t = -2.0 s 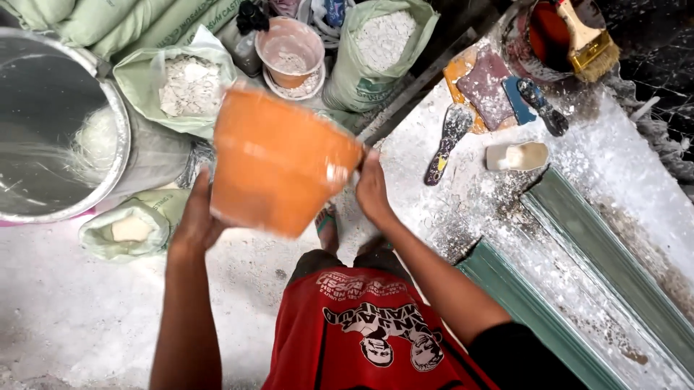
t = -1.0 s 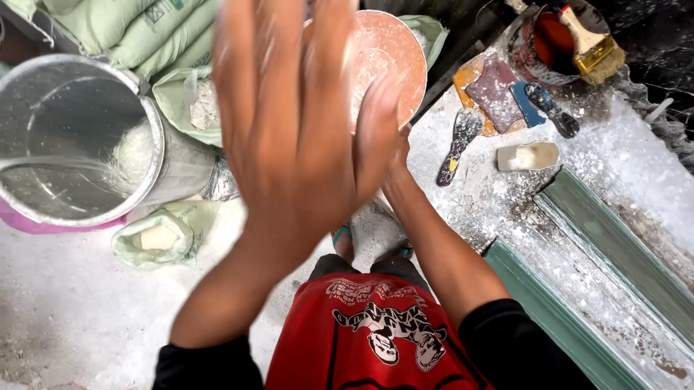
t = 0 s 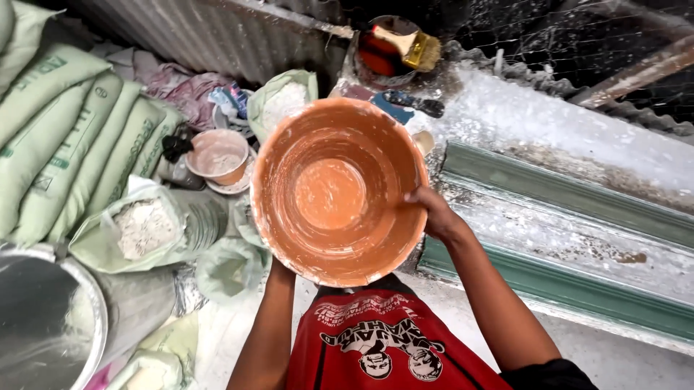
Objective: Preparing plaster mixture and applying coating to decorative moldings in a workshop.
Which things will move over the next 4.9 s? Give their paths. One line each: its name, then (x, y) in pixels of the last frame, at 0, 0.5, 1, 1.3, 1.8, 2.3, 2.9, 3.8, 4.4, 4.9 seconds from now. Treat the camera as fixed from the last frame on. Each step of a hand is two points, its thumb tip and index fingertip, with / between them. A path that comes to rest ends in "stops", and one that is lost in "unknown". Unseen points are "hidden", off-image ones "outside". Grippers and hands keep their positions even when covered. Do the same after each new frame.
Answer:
orange plastic bucket: (339, 192) (446, 154) (538, 135) (543, 141) (521, 154) (512, 134) (517, 137) (474, 154) (326, 186) (327, 192)
wide wooden-handled paintbrush: (406, 46) (406, 46) (406, 46) (406, 46) (406, 46) (402, 35) (396, 21) (362, 22) (306, 205) (337, 212)
putty knife with yellow-marked handle: (348, 165) (345, 162) (365, 119) (374, 112) stops
small white plastic scoop: (423, 142) (423, 142) (423, 142) (411, 149) (411, 128) stops
left hand: (295, 205)/(295, 198) (359, 197)/(345, 188) (354, 142)/(344, 129) (414, 163)/(400, 129) (419, 85)/(394, 65) (407, 31)/(403, 37) (404, 30)/(397, 32) (358, 22)/(341, 7) (332, 209)/(321, 195) (348, 225)/(348, 227)
right hand: (413, 204)/(401, 182) (495, 194)/(495, 169) (547, 189)/(552, 172) (542, 193)/(548, 180) (524, 204)/(532, 192) (524, 179)/(525, 169) (529, 181)/(529, 172) (516, 198)/(516, 176) (373, 225)/(369, 181) (366, 243)/(368, 201)

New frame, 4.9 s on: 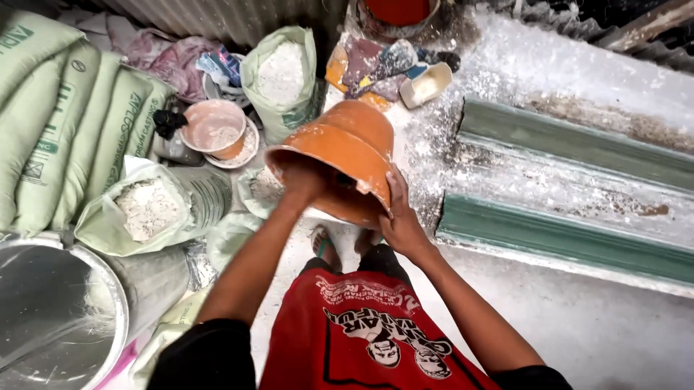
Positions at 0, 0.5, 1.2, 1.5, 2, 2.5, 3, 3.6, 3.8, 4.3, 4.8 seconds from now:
orange plastic bucket: (338, 160) (335, 159) (356, 165) (352, 160) (363, 188) (348, 178) (342, 176) (336, 179) (331, 171) (330, 171) (330, 181)
wide wooden-handled paintbrush: (345, 180) (305, 199) (327, 196) (337, 195) (348, 173) (360, 206) (358, 207) (346, 167) (354, 198) (350, 218) (349, 216)
left hand: (357, 193)/(357, 195) (306, 195)/(304, 171) (364, 189)/(365, 191) (341, 201)/(340, 187) (353, 141)/(368, 137) (386, 208)/(385, 203) (357, 190)/(360, 195) (334, 165)/(323, 161) (359, 207)/(354, 200) (358, 219)/(361, 202) (364, 237)/(360, 235)
right hand: (382, 212)/(384, 168) (376, 214)/(380, 171) (399, 218)/(414, 170) (392, 219)/(411, 172) (395, 155)/(390, 124) (377, 138)/(361, 123) (359, 126)/(344, 117) (336, 126)/(328, 115) (326, 116)/(320, 106) (334, 117)/(326, 107) (331, 163)/(328, 145)

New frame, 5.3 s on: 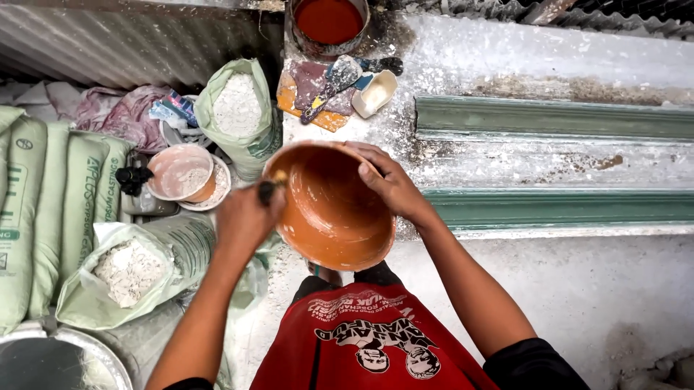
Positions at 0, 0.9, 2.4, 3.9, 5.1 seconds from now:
orange plastic bucket: (330, 205) (328, 204) (311, 210) (362, 194) (467, 10)
wide wooden-handled paintbrush: (272, 184) (345, 194) (338, 219) (292, 146) (328, 35)
left hand: (287, 191)/(271, 201) (334, 180)/(337, 178) (373, 231)/(365, 227) (311, 137)/(301, 138) (327, 24)/(328, 38)
right hand: (358, 168)/(346, 153) (350, 158)/(331, 148) (330, 168)/(321, 161) (405, 177)/(405, 147) (495, 42)/(498, 43)

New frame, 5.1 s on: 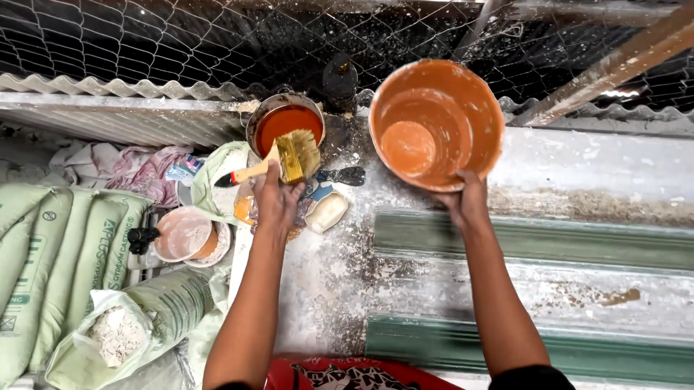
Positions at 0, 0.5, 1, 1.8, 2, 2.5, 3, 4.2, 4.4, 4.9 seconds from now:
orange plastic bucket: (436, 125) (410, 120) (428, 100) (422, 105) (422, 105) (422, 105) (422, 105) (422, 105) (422, 105) hidden
wide wooden-handled paintbrush: (273, 164) (215, 198) (250, 134) (270, 109) (276, 133) (268, 124) (246, 191) outside outside outside
left hand: (270, 157)/(277, 163) (218, 188)/(222, 193) (253, 119)/(255, 130) (281, 111)/(271, 106) (289, 138)/(279, 132) (280, 124)/(269, 117) (231, 186)/(230, 173) outside outside outside
right hand: (460, 167)/(471, 160) (445, 164)/(459, 157) (467, 141)/(470, 146) (417, 263)/(412, 251) (411, 253)/(407, 240) (395, 263)/(387, 257) (442, 301)/(438, 292) outside outside outside

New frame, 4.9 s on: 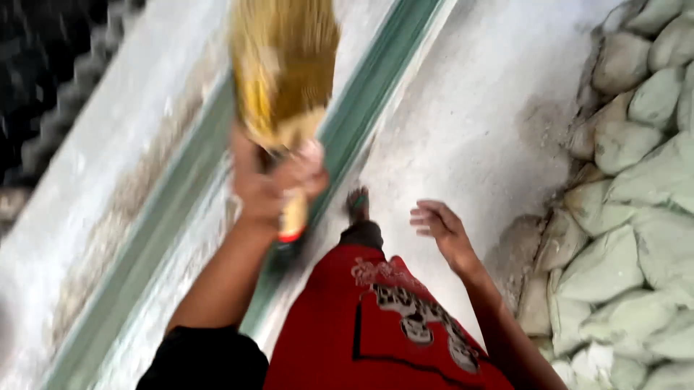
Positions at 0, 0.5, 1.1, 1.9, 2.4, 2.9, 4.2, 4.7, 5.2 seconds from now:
wide wooden-handled paintbrush: (285, 119) outside outside outside outside outside outside outside outside
left hand: (311, 169)/(261, 111) outside outside outside outside outside outside (77, 347)/outside outside
right hand: (427, 216)/(417, 205) (488, 57)/(476, 55) outside outside outside outside (439, 84)/(423, 85) (298, 238)/(286, 230) (310, 290)/(300, 281)

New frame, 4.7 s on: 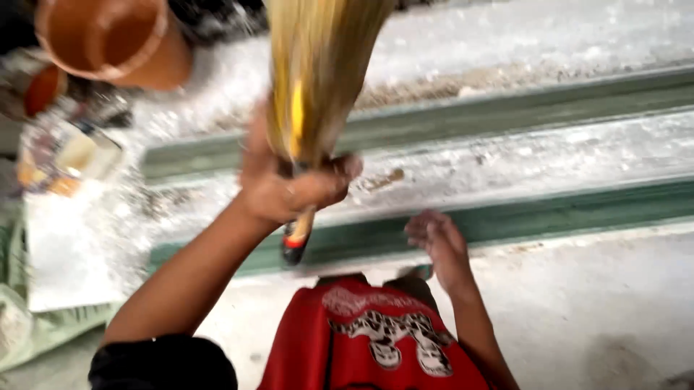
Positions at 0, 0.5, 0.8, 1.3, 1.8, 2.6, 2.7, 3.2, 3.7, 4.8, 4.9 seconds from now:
wide wooden-handled paintbrush: (307, 125) (204, 144) (139, 159) (76, 167) (186, 231) (119, 276) (137, 278) (289, 261) (423, 239) outside outside
left hand: (364, 152)/(332, 55) (218, 159)/(227, 147) (147, 185)/(104, 162) (85, 183)/(92, 164) (189, 237)/(209, 220) (113, 283)/(135, 271) (132, 280)/(155, 270) (278, 261)/(282, 255) (410, 244)/(412, 235) outside outside
right hand: (431, 224)/(424, 209) (394, 263)/(388, 248) (361, 271)/(360, 256) (271, 290)/(278, 274) (287, 297)/(293, 283) (297, 293)/(301, 284) (300, 295)/(304, 285) (323, 327)/(329, 315) (416, 324)/(416, 310) outside outside

